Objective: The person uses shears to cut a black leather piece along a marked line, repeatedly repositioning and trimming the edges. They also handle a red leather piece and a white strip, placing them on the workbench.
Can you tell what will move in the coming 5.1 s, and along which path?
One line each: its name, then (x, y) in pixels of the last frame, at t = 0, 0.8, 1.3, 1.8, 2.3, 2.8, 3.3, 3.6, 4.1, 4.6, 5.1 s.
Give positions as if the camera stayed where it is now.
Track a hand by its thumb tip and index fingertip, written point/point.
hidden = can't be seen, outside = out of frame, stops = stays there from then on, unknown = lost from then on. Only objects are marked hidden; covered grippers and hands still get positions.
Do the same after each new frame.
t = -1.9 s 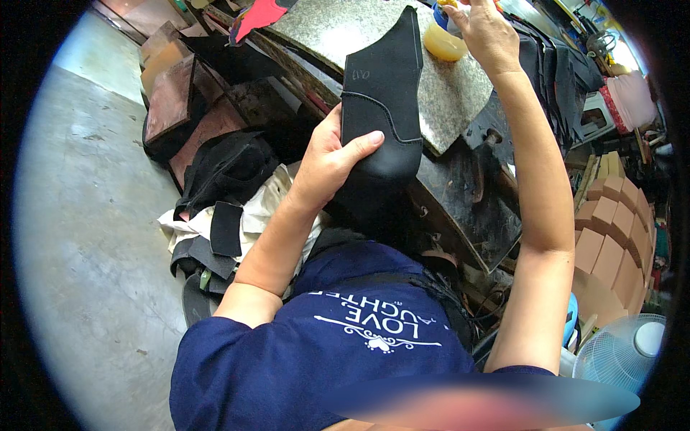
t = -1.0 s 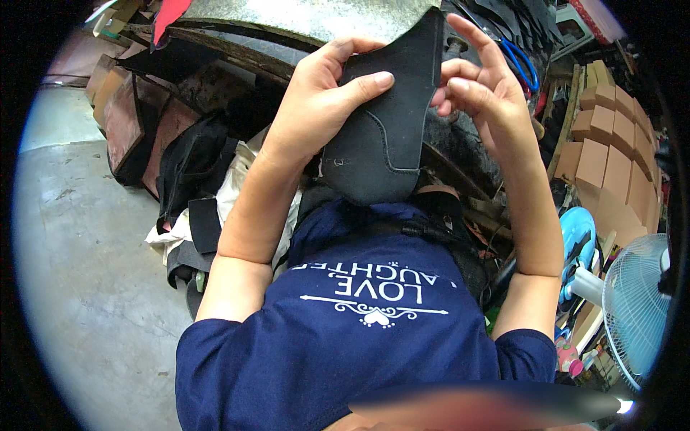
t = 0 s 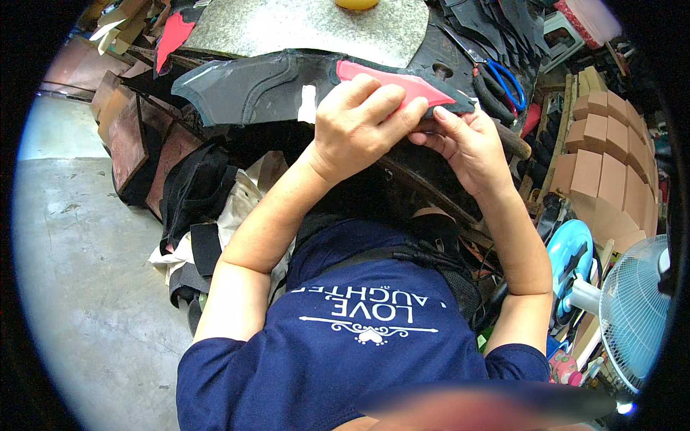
black leather shoe upper with red lining: (307, 86) (308, 89) (365, 123) (353, 141) (361, 155) (362, 160) (333, 125) (347, 96) (362, 71) (323, 34) (313, 21)
shears with blue and black handles: (487, 71) (487, 71) (486, 71) (498, 78) (465, 124) (465, 128) (470, 88) (454, 80) (450, 64) (457, 127) (462, 142)
left hand: (401, 121)/(418, 103) (396, 117)/(420, 100) (367, 109)/(385, 67) (352, 107)/(385, 63) (360, 118)/(396, 71) (359, 123)/(397, 74) (292, 38)/(284, 13) (242, 19)/(258, 3) (279, 77)/(344, 49) (378, 57)/(383, 48) (386, 36)/(397, 34)
right hand: (440, 105)/(418, 99) (492, 133)/(477, 120) (508, 97)/(505, 65) (502, 124)/(499, 76) (483, 172)/(466, 119) (484, 167)/(462, 119) (458, 124)/(456, 86) (457, 119)/(434, 74) (430, 105)/(448, 52) (479, 153)/(451, 96) (446, 178)/(464, 95)

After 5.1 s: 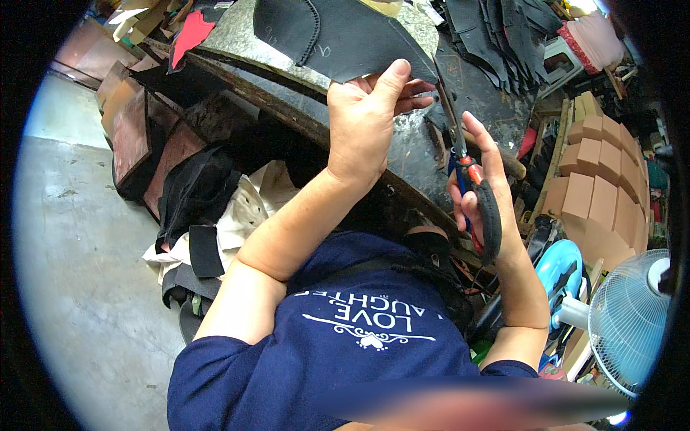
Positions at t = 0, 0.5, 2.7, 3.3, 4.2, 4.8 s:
black leather shoe upper with red lining: (340, 38) (332, 43) (228, 206) (353, 139) stops
shears with blue and black handles: (465, 162) (454, 158) (475, 78) stops
left hand: (405, 60)/(414, 59) (409, 69)/(423, 73) (173, 177)/(123, 125) (338, 97)/(331, 66) (341, 108)/(341, 101) (351, 97)/(352, 91)
right hand: (449, 194)/(468, 119) (441, 187)/(459, 123) (386, 100)/(362, 38) (369, 101)/(355, 83) (371, 108)/(356, 100) (365, 109)/(355, 104)

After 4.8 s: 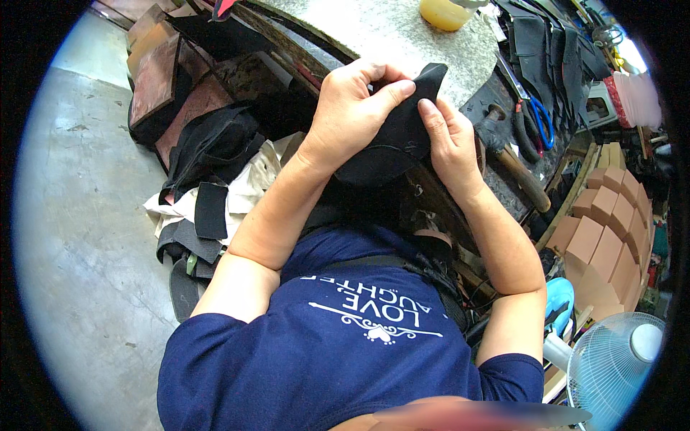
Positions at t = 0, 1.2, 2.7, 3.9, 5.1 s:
black leather shoe upper with red lining: (397, 135) (393, 146) (387, 146) (502, 149) (504, 214)
left hand: (409, 89)/(411, 83) (429, 75)/(430, 69) (391, 109)/(391, 108) (402, 172)/(406, 139) (460, 159)/(472, 132)
right hand: (418, 105)/(407, 97) (416, 104)/(410, 98) (413, 108)/(407, 97) (581, 160)/(575, 137) (541, 212)/(542, 206)

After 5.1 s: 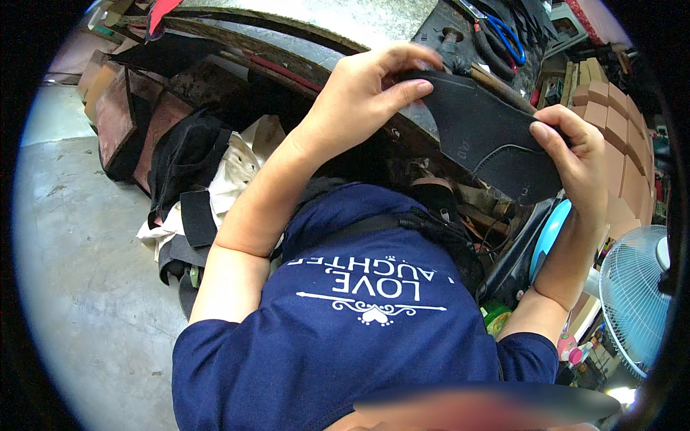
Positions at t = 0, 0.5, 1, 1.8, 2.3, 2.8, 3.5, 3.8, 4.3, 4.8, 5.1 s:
black leather shoe upper with red lining: (491, 135) (488, 145) (487, 145) (479, 147) (482, 145) (480, 147) (483, 144) (479, 154) (478, 154) (472, 159) (474, 147)
left hand: (425, 87)/(429, 57) (415, 81)/(427, 58) (427, 115)/(434, 91) (424, 115)/(428, 100) (423, 111)/(434, 91) (424, 115)/(425, 102) (429, 108)/(437, 92) (426, 116)/(431, 103) (441, 120)/(441, 108) (452, 120)/(455, 105) (453, 122)/(453, 103)
right hand: (530, 124)/(530, 118) (492, 115)/(496, 106) (500, 121)/(507, 109) (497, 123)/(505, 109) (499, 122)/(506, 110) (496, 122)/(505, 111) (493, 119)/(503, 109) (483, 126)/(493, 112) (478, 126)/(489, 112) (469, 127)/(481, 113) (477, 119)/(485, 104)

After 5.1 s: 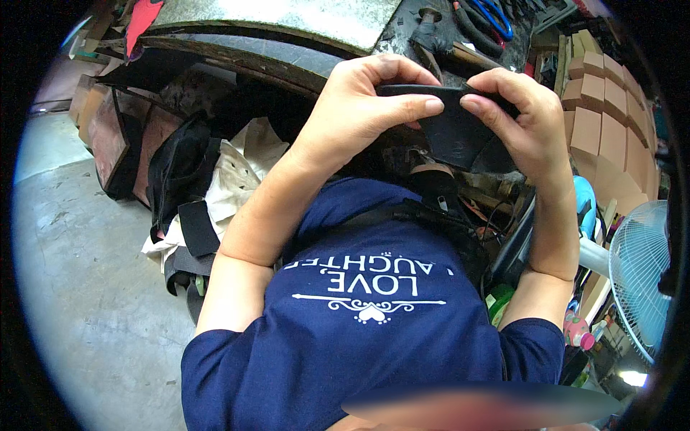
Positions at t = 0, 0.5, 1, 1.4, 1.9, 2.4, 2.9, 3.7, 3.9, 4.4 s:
black leather shoe upper with red lining: (464, 131) (455, 128) (472, 103) (327, 42) (305, 106) (307, 109) (315, 97) (324, 74) (309, 46) (288, 9)
claw hammer with wooden handle: (457, 53) (457, 53) (457, 53) (457, 53) outside outside outside (398, 8) outside (383, 5)
left hand: (438, 108)/(437, 87) (420, 80)/(417, 73) (359, 13)/(398, 18) (310, 18)/outside (303, 47)/(311, 34) (306, 51)/(314, 36) (310, 38)/(317, 23) (323, 114)/(303, 65) (298, 59)/(281, 17) outside
right hand: (464, 102)/(471, 84) (467, 96)/(473, 94) (488, 55)/(491, 60) (477, 44)/(477, 35) outside outside outside (414, 22)/(411, 3) (436, 7)/outside (400, 12)/outside

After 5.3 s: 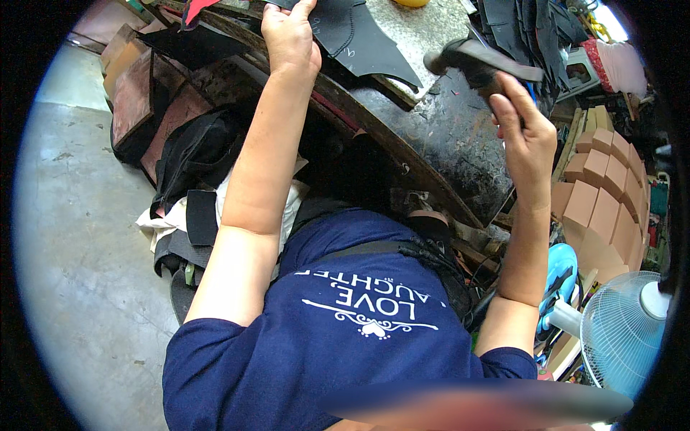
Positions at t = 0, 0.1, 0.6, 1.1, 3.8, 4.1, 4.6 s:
claw hammer with wooden handle: (487, 81) (482, 80) (449, 61) (464, 88) (537, 125) stops
right hand: (490, 95)/(494, 72) (483, 98)/(484, 78) (456, 67)/(457, 49) (469, 105)/(471, 81) (581, 201)/(581, 138) unknown

